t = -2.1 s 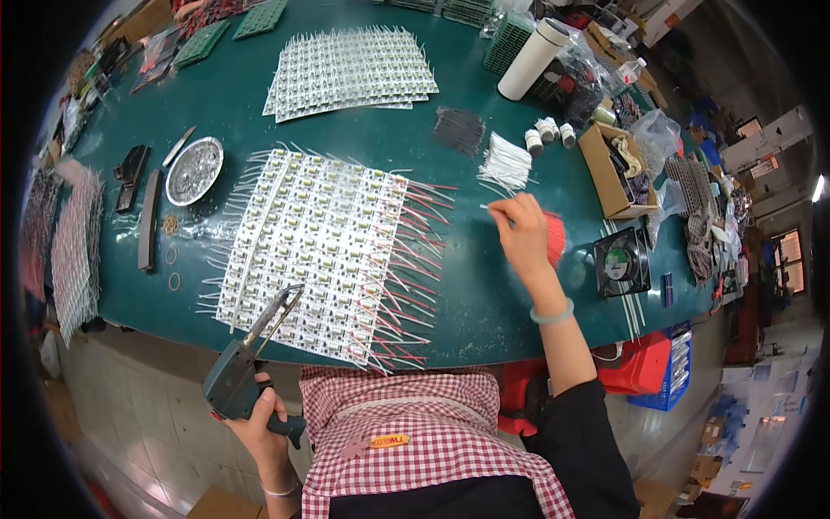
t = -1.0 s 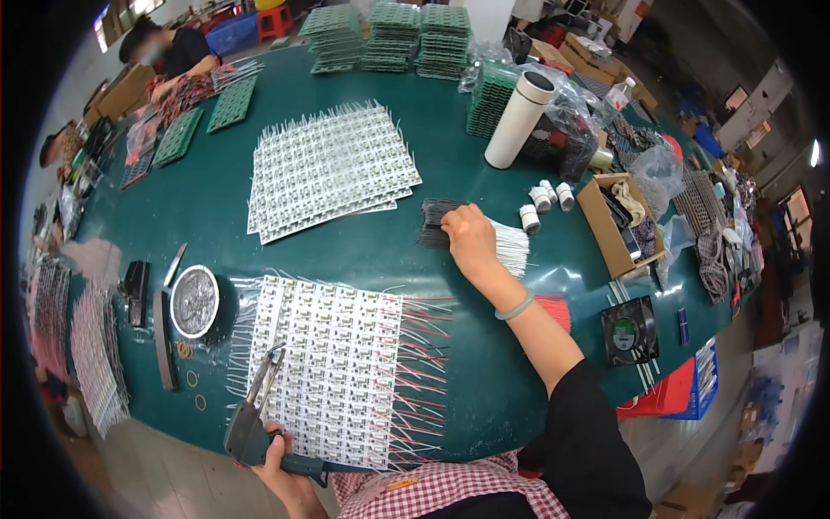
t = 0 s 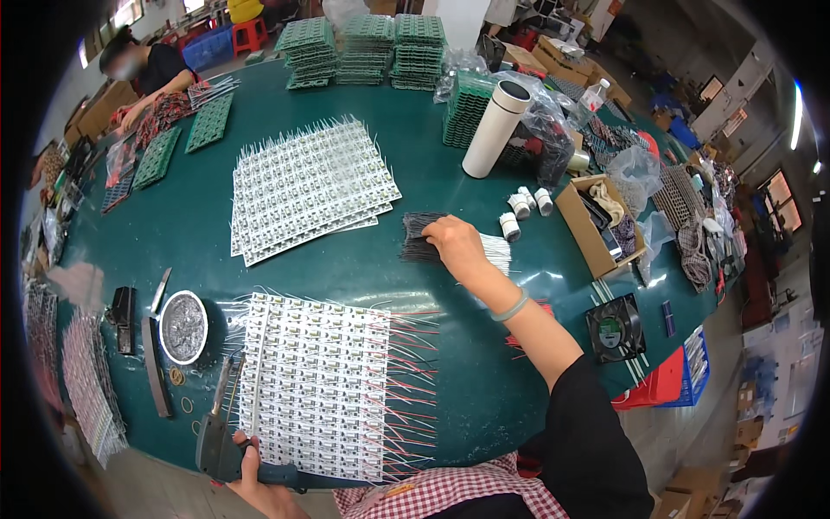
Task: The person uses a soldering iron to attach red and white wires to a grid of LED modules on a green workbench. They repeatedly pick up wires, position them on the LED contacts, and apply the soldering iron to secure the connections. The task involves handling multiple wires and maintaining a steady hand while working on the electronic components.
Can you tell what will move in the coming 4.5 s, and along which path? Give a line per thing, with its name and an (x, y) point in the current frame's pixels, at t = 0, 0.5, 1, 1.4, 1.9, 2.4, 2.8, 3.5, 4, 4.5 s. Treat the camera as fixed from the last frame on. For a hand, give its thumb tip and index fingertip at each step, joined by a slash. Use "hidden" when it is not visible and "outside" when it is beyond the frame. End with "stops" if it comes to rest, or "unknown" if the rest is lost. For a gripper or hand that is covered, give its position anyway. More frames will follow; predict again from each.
dark green soldering gun: (219, 448) (188, 448) (150, 463) (214, 410) (278, 392) (277, 393) (294, 401) (329, 394) (333, 394) (323, 399)
small bunch of black wires: (419, 235) (409, 233) (376, 299) (379, 302) (365, 326) (370, 330) (374, 327) stops
left hand: (243, 450)/(215, 435) (217, 456)/(187, 435) (187, 473)/(146, 437) (260, 430)/(228, 396) (320, 408)/(290, 382) (317, 406)/(287, 383) (328, 414)/(299, 392) (344, 405)/(336, 397) (347, 406)/(339, 407) (343, 409)/(332, 397)
right hand: (430, 240)/(426, 237) (426, 241)/(423, 242) (404, 293)/(399, 289) (400, 303)/(388, 298) (386, 332)/(373, 321) (388, 339)/(376, 327) (393, 337)/(379, 320) stops

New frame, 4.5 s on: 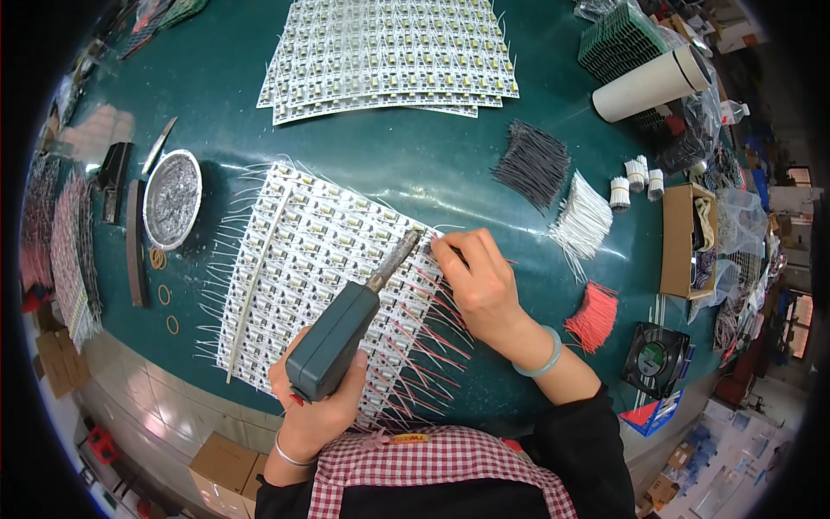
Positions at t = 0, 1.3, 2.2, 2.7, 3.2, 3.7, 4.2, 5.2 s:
dark green soldering gun: (336, 335) (325, 347) (343, 346) (330, 352) (325, 360) (334, 362) (341, 365) (316, 374)
small bunch of black wires: (431, 245) (420, 260) (422, 262) (422, 262) (417, 277) (415, 277) (416, 277) (423, 278)
left hand: (358, 354)/(349, 335) (350, 366)/(334, 352) (358, 365)/(351, 353) (351, 369)/(341, 353) (347, 376)/(335, 360) (351, 380)/(343, 366) (353, 382)/(347, 375) (349, 390)/(335, 380)
right hand: (448, 268)/(440, 241) (439, 287)/(428, 258) (440, 286)/(431, 259) (442, 284)/(432, 259) (437, 302)/(426, 277) (438, 300)/(425, 274) stops

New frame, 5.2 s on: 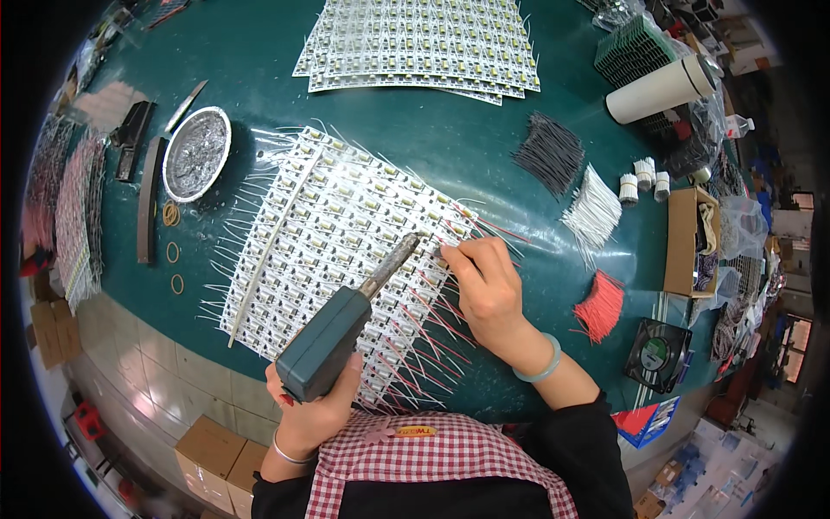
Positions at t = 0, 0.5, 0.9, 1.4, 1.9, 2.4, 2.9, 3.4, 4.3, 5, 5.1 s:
dark green soldering gun: (327, 339) (334, 342) (343, 344) (336, 349) (343, 344) (331, 350) (324, 352) (325, 359) (340, 360) (322, 370) (325, 373)
small bunch of black wires: (441, 250) (429, 264) (428, 265) (429, 264) (428, 262) (427, 263) (432, 265) (421, 278) (419, 280) (415, 291) (410, 294)
left hand: (359, 358)/(346, 345) (354, 364)/(344, 346) (357, 362)/(351, 350) (355, 368)/(348, 357) (358, 364)/(352, 348) (355, 365)/(346, 352) (354, 369)/(343, 360) (349, 375)/(338, 362) (351, 376)/(346, 369) (343, 386)/(333, 371) (342, 388)/(334, 374)
right hand: (459, 272)/(450, 249) (451, 287)/(437, 262) (447, 290)/(438, 264) (446, 287)/(437, 264) (446, 284)/(438, 263) (446, 284)/(438, 263) (446, 287)/(441, 265) (438, 300)/(430, 280) (437, 300)/(428, 279) (434, 304)/(425, 290) (429, 311)/(420, 297)

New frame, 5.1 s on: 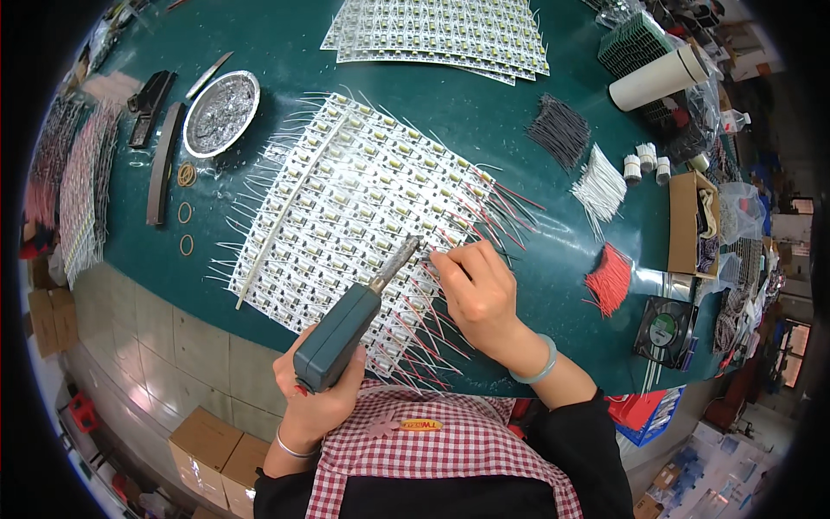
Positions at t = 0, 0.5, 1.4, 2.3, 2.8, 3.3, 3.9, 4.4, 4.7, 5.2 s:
dark green soldering gun: (340, 333) (348, 335) (343, 338) (334, 342) (334, 348) (339, 351) (344, 352) (336, 352) (331, 355) (326, 363)
small bunch of black wires: (429, 256) (429, 257) (429, 257) (429, 257) (426, 272) (423, 273) (423, 272) (424, 270) (426, 275) (416, 288)
left hand: (356, 351)/(349, 334) (359, 354)/(355, 344) (359, 354)/(355, 342) (353, 361)/(346, 347) (351, 365)/(342, 351) (352, 367)/(346, 357) (352, 368)/(347, 363) (351, 368)/(346, 359) (348, 371)/(343, 358) (342, 379)/(336, 365)
right hand: (447, 274)/(439, 257) (446, 274)/(439, 256) (448, 276)/(440, 259) (445, 274)/(440, 261) (441, 287)/(432, 273) (440, 289)/(433, 275) (440, 288)/(434, 273) (441, 288)/(434, 272) (441, 292)/(435, 276) (428, 299)/(424, 291)

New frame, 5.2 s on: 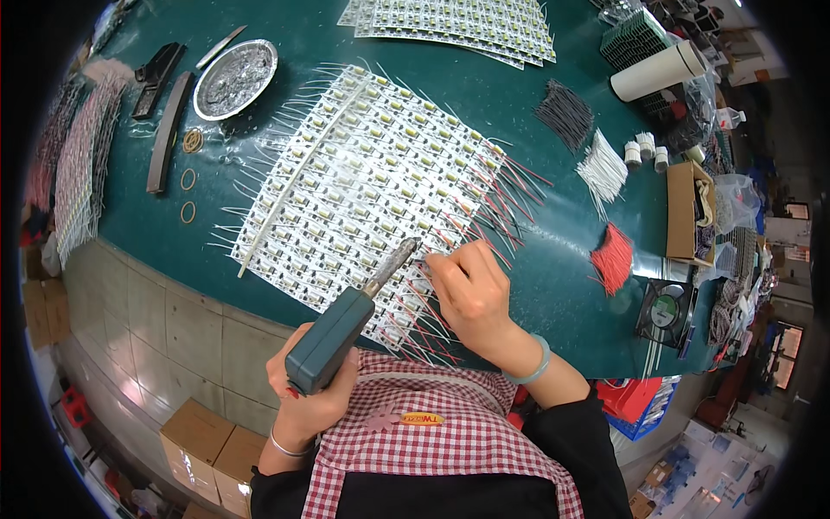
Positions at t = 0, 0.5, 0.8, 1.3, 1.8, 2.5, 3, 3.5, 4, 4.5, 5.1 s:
dark green soldering gun: (332, 336) (337, 338) (340, 335) (325, 343) (317, 351) (332, 352) (309, 359) (330, 354) (324, 356) (121, 331) (222, 279)
small bunch of black wires: (427, 258) (425, 259) (426, 258) (425, 258) (417, 272) stops
left hand: (348, 353)/(343, 337) (348, 356)/(344, 343) (350, 354)/(343, 347) (341, 361)/(336, 345) (337, 367)/(329, 352) (343, 370)/(337, 360) (335, 375)/(326, 358) (342, 376)/(336, 363) (339, 372)/(334, 359) (165, 303)/(136, 291) (255, 311)/(237, 271)
right hand: (438, 270)/(435, 260) (442, 273)/(435, 259) (444, 276)/(435, 259) (444, 275)/(436, 260) (433, 287)/(427, 277) (430, 286)/(426, 278) (427, 282)/(424, 276) (430, 284)/(425, 276) (431, 283)/(426, 276) (428, 286)/(420, 275) (425, 291)/(423, 277)

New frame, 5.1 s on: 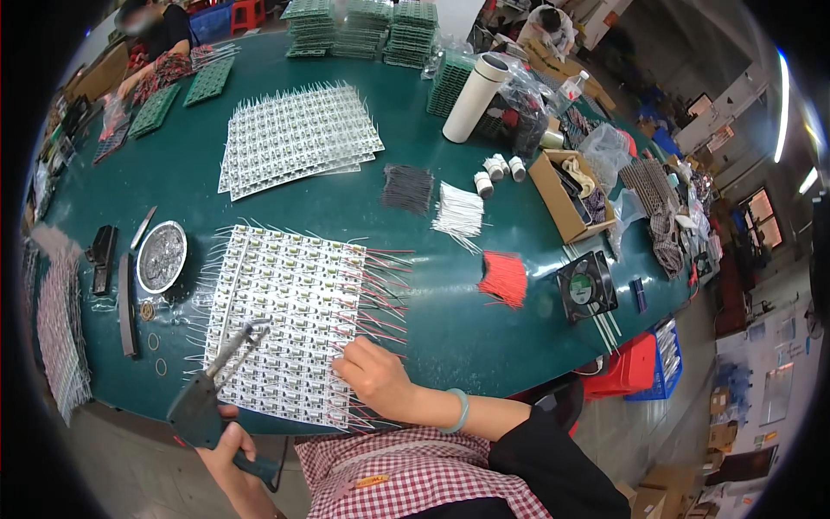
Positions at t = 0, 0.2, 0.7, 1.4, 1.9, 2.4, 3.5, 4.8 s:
dark green soldering gun: (198, 410) (214, 433) (271, 461) (298, 457) (293, 464) (288, 472) (299, 473) (295, 486)
small bunch of black wires: (333, 363) (343, 364) (334, 377) (333, 378) (334, 377) (335, 385) (333, 391) (331, 405)
left hand: (230, 428)/(208, 403) (249, 451)/(227, 424) (303, 470)/(284, 458) (311, 465)/(304, 460) (309, 471)/(302, 464) (312, 479)/(298, 469) (315, 479)/(306, 473) (314, 492)/(303, 485)
right hand: (349, 377)/(341, 366) (357, 375)/(347, 365) (346, 379)/(341, 377) (346, 380)/(340, 379) (345, 380)/(340, 377) (347, 387)/(339, 384) (346, 394)/(340, 392) (341, 406)/(338, 406)

